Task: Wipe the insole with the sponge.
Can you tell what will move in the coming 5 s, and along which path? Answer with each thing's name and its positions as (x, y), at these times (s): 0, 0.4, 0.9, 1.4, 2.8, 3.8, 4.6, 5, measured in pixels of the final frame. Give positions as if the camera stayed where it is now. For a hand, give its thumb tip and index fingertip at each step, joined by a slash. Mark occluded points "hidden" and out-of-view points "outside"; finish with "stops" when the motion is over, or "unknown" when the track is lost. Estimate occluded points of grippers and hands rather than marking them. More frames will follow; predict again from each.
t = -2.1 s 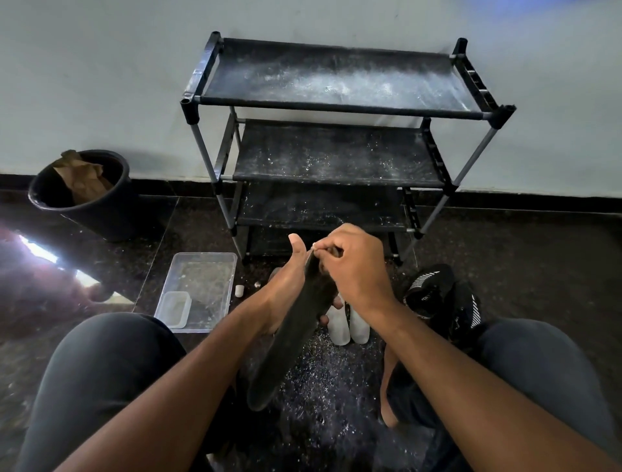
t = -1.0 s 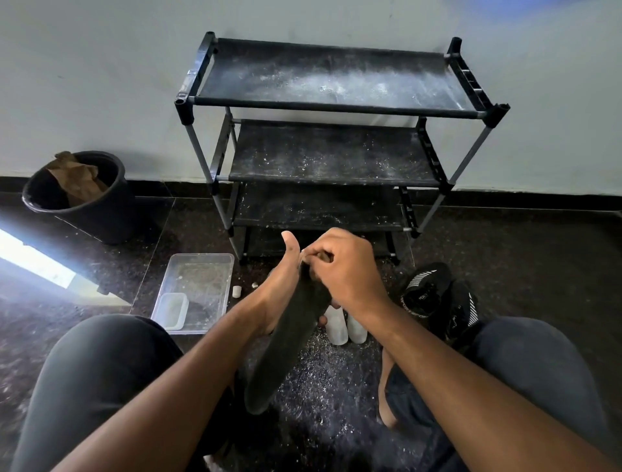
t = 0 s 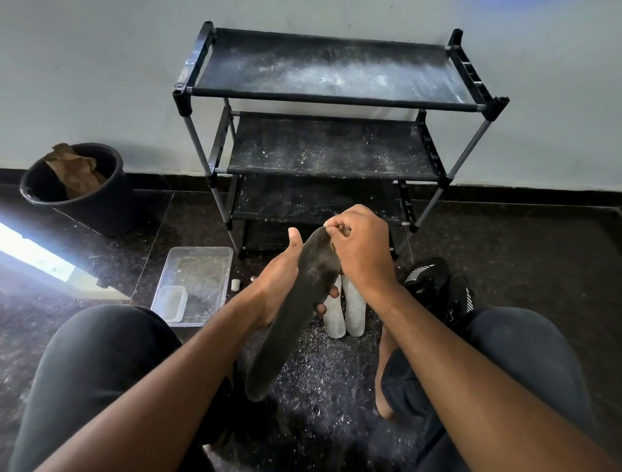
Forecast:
dark grey insole: (293, 314) (295, 316) (290, 318) (291, 308) (285, 306) (288, 303) (290, 300) (291, 306)
small tan sponge piece: (328, 229) (325, 232) (310, 235) (316, 239) (294, 263) (291, 265) (318, 243) (328, 235)
left hand: (298, 225)/(342, 272) (300, 227)/(341, 272) (294, 225)/(343, 266) (287, 222)/(333, 263) (281, 221)/(319, 259) (273, 218)/(308, 252) (280, 216)/(322, 264) (293, 222)/(329, 263)
right hand: (332, 229)/(327, 229) (329, 232)/(324, 234) (317, 235)/(313, 236) (317, 237)/(314, 238) (299, 262)/(294, 262) (296, 267)/(291, 267) (322, 244)/(317, 246) (330, 236)/(326, 236)

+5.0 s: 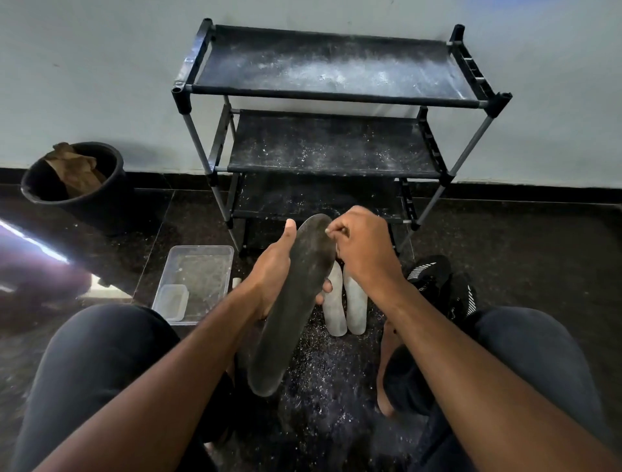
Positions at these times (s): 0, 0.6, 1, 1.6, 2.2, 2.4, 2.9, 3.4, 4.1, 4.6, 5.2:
small tan sponge piece: (329, 233) (333, 243) (330, 247) (335, 246) (328, 234) (318, 239) (316, 247) (326, 234) (319, 244) (315, 237) (296, 247)
right hand: (331, 234)/(327, 234) (332, 238)/(332, 240) (328, 243)/(329, 246) (334, 238)/(334, 240) (331, 231)/(327, 230) (324, 237)/(318, 238) (321, 242)/(315, 243) (332, 232)/(324, 235) (320, 247)/(315, 239) (315, 237)/(311, 240) (298, 250)/(294, 247)

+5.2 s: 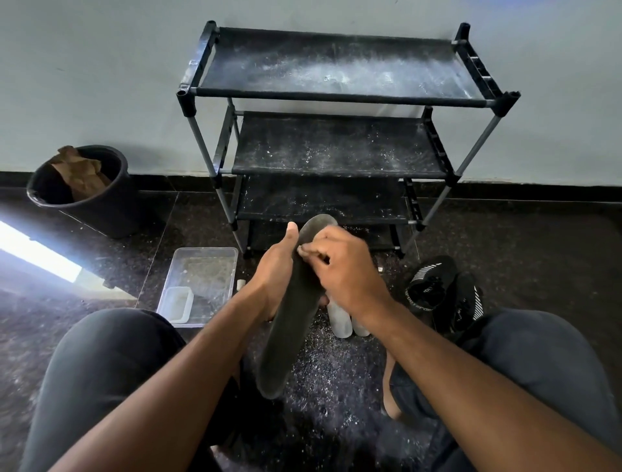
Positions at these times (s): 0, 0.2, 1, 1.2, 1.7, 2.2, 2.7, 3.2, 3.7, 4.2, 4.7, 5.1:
dark grey insole: (294, 308) (299, 311) (294, 320) (293, 320) (292, 306) (295, 306) (304, 289) (312, 295) (315, 297) (311, 309) (310, 308) (304, 311)
small tan sponge piece: (302, 250) (329, 226) (311, 238) (312, 234) (307, 253) (314, 242) (339, 255) (336, 291) hidden hidden hidden hidden
left hand: (295, 221)/(327, 257) (301, 225)/(337, 265) (299, 229)/(334, 264) (299, 225)/(338, 254) (283, 219)/(322, 251) (286, 222)/(324, 253) (257, 231)/(308, 245) (269, 250)/(286, 262) (291, 283)/(297, 281) (301, 285)/(305, 285) (308, 289)/(313, 291) (324, 299)/(331, 297)
right hand: (305, 252)/(300, 250) (332, 226)/(329, 229) (315, 236)/(313, 240) (316, 236)/(313, 238) (307, 256)/(304, 256) (313, 245)/(312, 247) (341, 243)/(330, 240) (318, 276)/(330, 285) (321, 280)/(329, 284) (317, 291)/(323, 292) (332, 293)/(332, 299) (355, 300)/(357, 305)

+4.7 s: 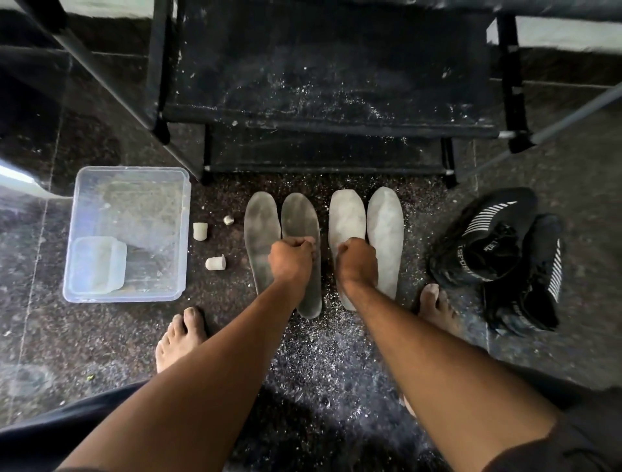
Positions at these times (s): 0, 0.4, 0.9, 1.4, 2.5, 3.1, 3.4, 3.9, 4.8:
pale dusty insole: (345, 236) (345, 236) (356, 244) (350, 245) hidden hidden hidden hidden hidden
left hand: (306, 242)/(313, 245) (330, 253)/(340, 253) (322, 244)/(323, 249) (328, 247)/(325, 239) unknown
right hand: (342, 245)/(341, 253) (375, 255)/(375, 260) (362, 244)/(362, 245) (353, 247)/(351, 249) outside unknown

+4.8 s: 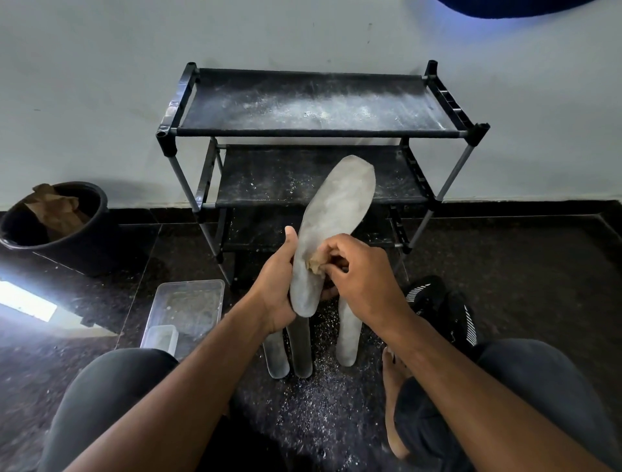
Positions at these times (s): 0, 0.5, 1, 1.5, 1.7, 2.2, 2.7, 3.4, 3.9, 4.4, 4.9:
pale dusty insole: (328, 229) (317, 228) (334, 224) (324, 232) (333, 231) (314, 228) (325, 231) (304, 230) (314, 240) stops
small tan sponge piece: (317, 262) (312, 252) (310, 259) (293, 277) (304, 267) (284, 284) (294, 277) (296, 275) (293, 279) (295, 265) (282, 286)
left hand: (294, 229)/(336, 243) (291, 232)/(331, 241) (292, 233)/(334, 245) (292, 231)/(332, 247) (299, 234)/(343, 251) (283, 228)/(328, 243) (297, 229)/(341, 248) (280, 225)/(325, 238) (293, 229)/(340, 246) (296, 227)/(347, 250) (288, 227)/(333, 242)
right hand: (324, 265)/(317, 250) (316, 263)/(308, 245) (317, 257)/(308, 258) (302, 272)/(289, 265) (313, 261)/(300, 256) (289, 285)/(286, 280) (302, 267)/(294, 266) (297, 271)/(294, 266) (298, 270)/(294, 271) (307, 267)/(301, 265) (287, 277)/(280, 277)

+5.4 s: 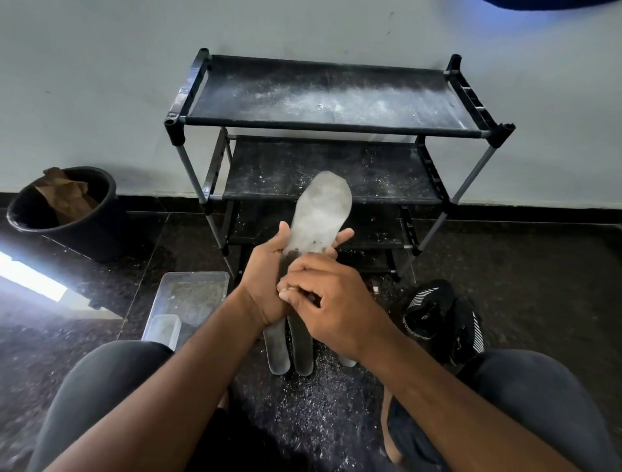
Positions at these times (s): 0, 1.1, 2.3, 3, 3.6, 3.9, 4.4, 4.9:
pale dusty insole: (313, 235) (302, 238) (305, 239) (296, 240) (285, 228) (284, 237) stops
small tan sponge piece: (285, 291) (293, 281) (285, 296) (289, 273) (284, 264) (303, 240) (308, 238) (301, 243)
left hand: (289, 218)/(336, 236) (283, 217)/(336, 231) (283, 216)/(334, 231) (271, 224)/(326, 236) (260, 214)/(319, 218) (291, 220)/(325, 217) (289, 221)/(326, 219) (277, 216)/(314, 214)
right hand: (286, 286)/(282, 289) (297, 287)/(289, 269) (291, 294)/(288, 297) (298, 278)/(293, 274) (296, 261)/(292, 259) (315, 239)/(315, 236) (321, 238)/(316, 234) (314, 244)/(308, 244)

